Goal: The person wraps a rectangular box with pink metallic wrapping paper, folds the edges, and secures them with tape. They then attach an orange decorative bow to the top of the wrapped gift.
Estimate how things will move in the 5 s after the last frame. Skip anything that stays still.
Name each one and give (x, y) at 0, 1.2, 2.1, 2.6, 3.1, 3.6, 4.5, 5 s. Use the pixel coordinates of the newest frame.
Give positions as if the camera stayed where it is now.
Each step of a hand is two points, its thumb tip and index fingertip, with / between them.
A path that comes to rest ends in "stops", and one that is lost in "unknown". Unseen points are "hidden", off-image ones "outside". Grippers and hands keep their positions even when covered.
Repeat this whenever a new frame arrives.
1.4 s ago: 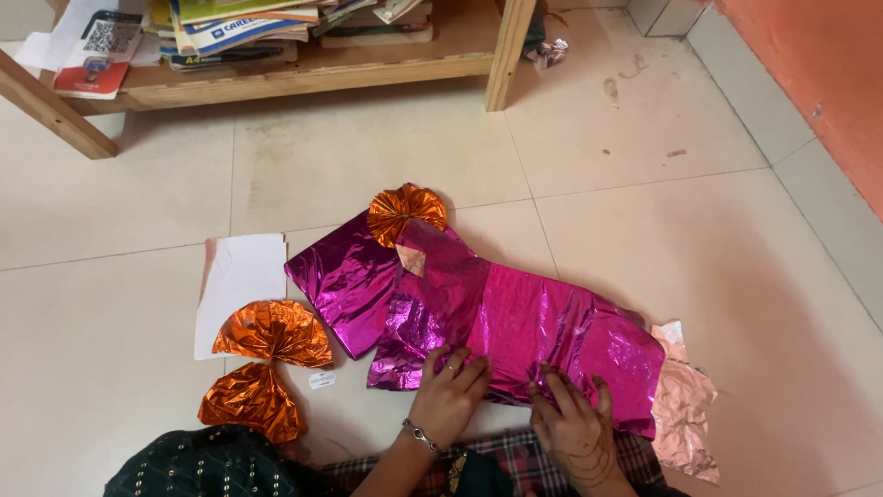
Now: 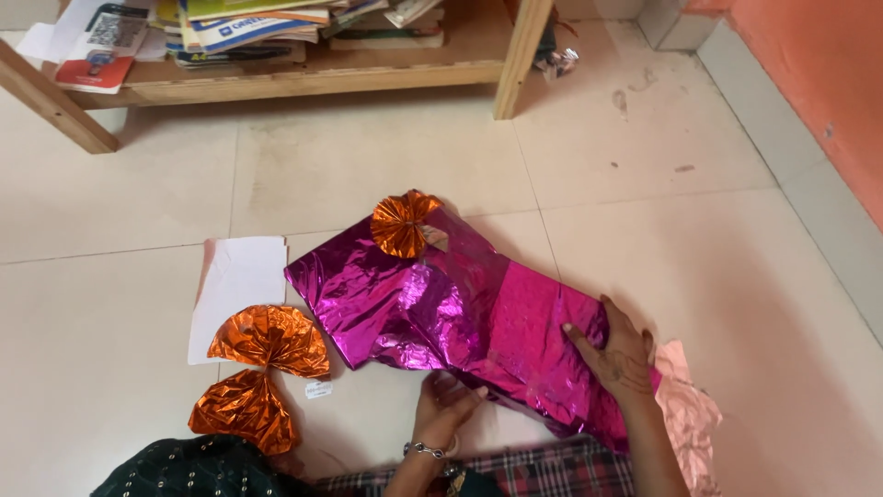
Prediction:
box partly wrapped in pink metallic paper: (531, 345) (589, 341) (567, 343) (549, 334) (548, 327) (536, 326) stops
left hand: (479, 394)/(448, 372) (521, 363)/(497, 253) (515, 378)/(476, 265) (487, 373)/(444, 269) (486, 371)/(445, 272) (483, 370)/(446, 275) (482, 381)/(435, 278) (505, 392)/(427, 291)
right hand: (565, 331)/(607, 297) (634, 349)/(650, 298) (509, 291)/(524, 290) (552, 370)/(583, 298) (462, 325)/(486, 275) (488, 290)/(501, 285) (586, 360)/(594, 343) (576, 366)/(581, 343)

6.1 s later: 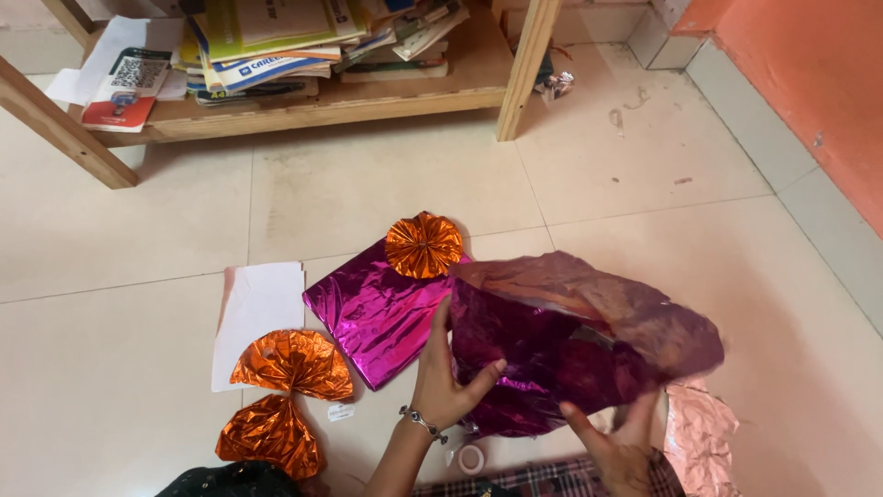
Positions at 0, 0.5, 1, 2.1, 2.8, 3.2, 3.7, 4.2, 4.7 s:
box partly wrapped in pink metallic paper: (559, 352) (560, 359) (555, 363) (538, 360) (532, 363) stops
left hand: (500, 365)/(446, 298) (508, 384)/(439, 314) (502, 377)/(431, 328) (492, 387)/(475, 368) (506, 397)/(495, 365) (506, 395)/(496, 366) (502, 388)/(487, 367) (508, 406)/(504, 385) (520, 416)/(519, 388)
right hand: (562, 404)/(642, 347) (568, 372)/(661, 359) (576, 387)/(662, 356) (569, 382)/(626, 360) (554, 397)/(601, 360) (549, 396)/(599, 355) (525, 376)/(599, 340) (526, 366)/(599, 338) (533, 375)/(605, 340)

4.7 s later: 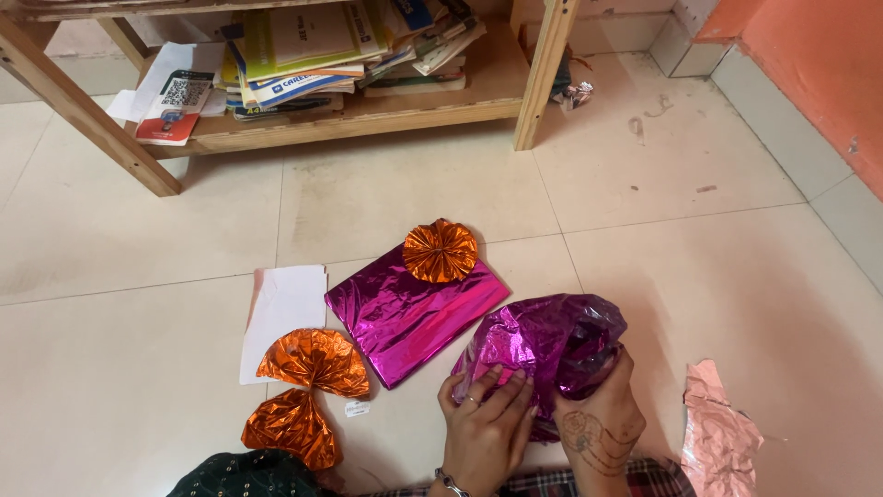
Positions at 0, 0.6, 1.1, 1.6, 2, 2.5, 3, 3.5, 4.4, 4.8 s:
box partly wrapped in pink metallic paper: (541, 366) (544, 365) (537, 368) (538, 372) (537, 371) (538, 372) (539, 380) (538, 383) (537, 377) (536, 376)
left hand: (530, 411)/(529, 384) (536, 412)/(536, 378) (539, 414)/(537, 377) (534, 416)/(525, 378) (523, 427)/(539, 395) (519, 425)/(535, 390) (522, 424)/(536, 394) (522, 426)/(537, 395) (520, 420)/(505, 384) (515, 428)/(520, 388)
right hand: (544, 373)/(615, 339) (594, 401)/(638, 362) (551, 406)/(586, 366) (552, 408)/(588, 357) (553, 401)/(587, 344) (575, 378)/(661, 330) (594, 395)/(684, 312) (564, 379)/(572, 361) (548, 429)/(562, 399) (534, 412)/(555, 392)

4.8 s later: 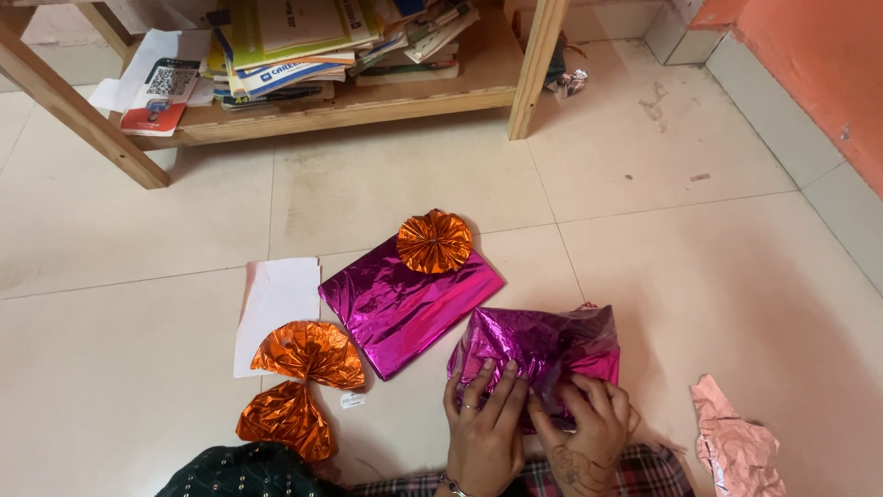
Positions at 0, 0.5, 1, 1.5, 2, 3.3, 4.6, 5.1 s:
left hand: (516, 420)/(521, 379) (518, 423)/(540, 380) (527, 431)/(539, 391) (526, 435)/(554, 400) (514, 425)/(535, 378) (493, 415)/(522, 370) (495, 414)/(523, 373) (499, 410)/(514, 389)
right hand: (534, 403)/(555, 383) (552, 387)/(561, 381) (538, 393)/(551, 377) (546, 391)/(550, 386) (566, 382)/(568, 375) (546, 414)/(541, 379) (524, 368)/(581, 333) (519, 400)/(521, 381)

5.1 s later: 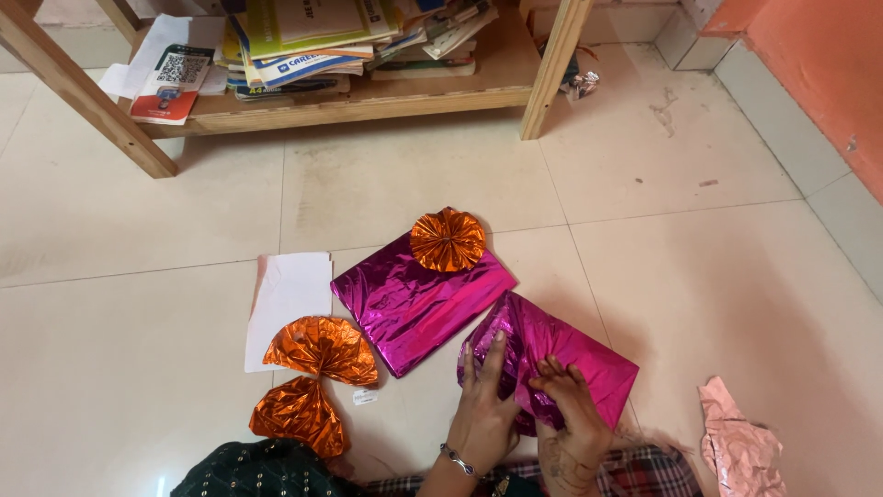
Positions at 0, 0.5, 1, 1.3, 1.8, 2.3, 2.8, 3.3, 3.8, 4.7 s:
right hand: (536, 396)/(539, 377) (530, 418)/(543, 374) (560, 423)/(601, 359) (537, 411)/(613, 335) (553, 382)/(572, 366) (556, 394)/(550, 375) (535, 414)/(534, 386) (532, 395)/(555, 385) (512, 378)/(570, 335) (548, 349)/(562, 341)

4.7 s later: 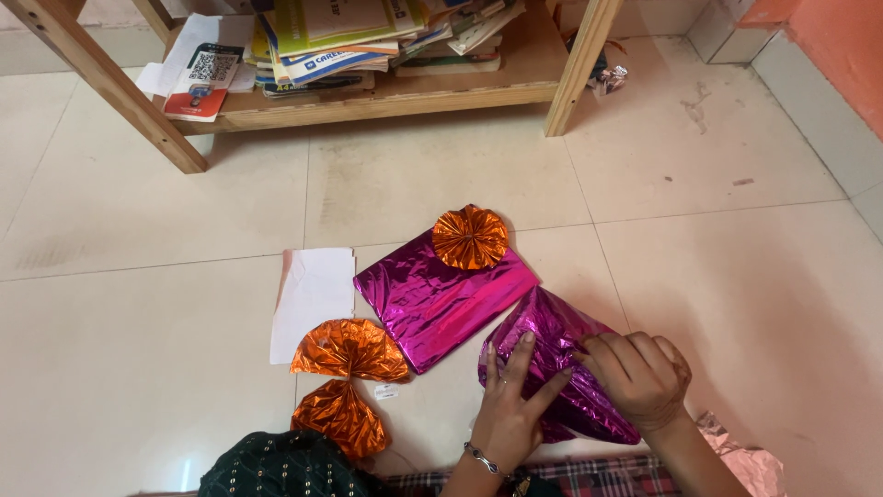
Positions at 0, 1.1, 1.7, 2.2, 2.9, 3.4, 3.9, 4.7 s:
left hand: (536, 407)/(568, 372) (534, 410)/(556, 383) (535, 404)/(564, 373) (539, 407)/(559, 379) (536, 402)/(554, 378) (537, 400)/(554, 378) (528, 390)/(546, 368) (547, 355)/(523, 336)
right hand: (576, 347)/(591, 339) (549, 381)/(564, 361) (576, 386)/(576, 370) (572, 391)/(567, 367) (565, 401)/(568, 379) (562, 394)/(567, 367) (561, 392)/(566, 366) (560, 395)/(560, 372)

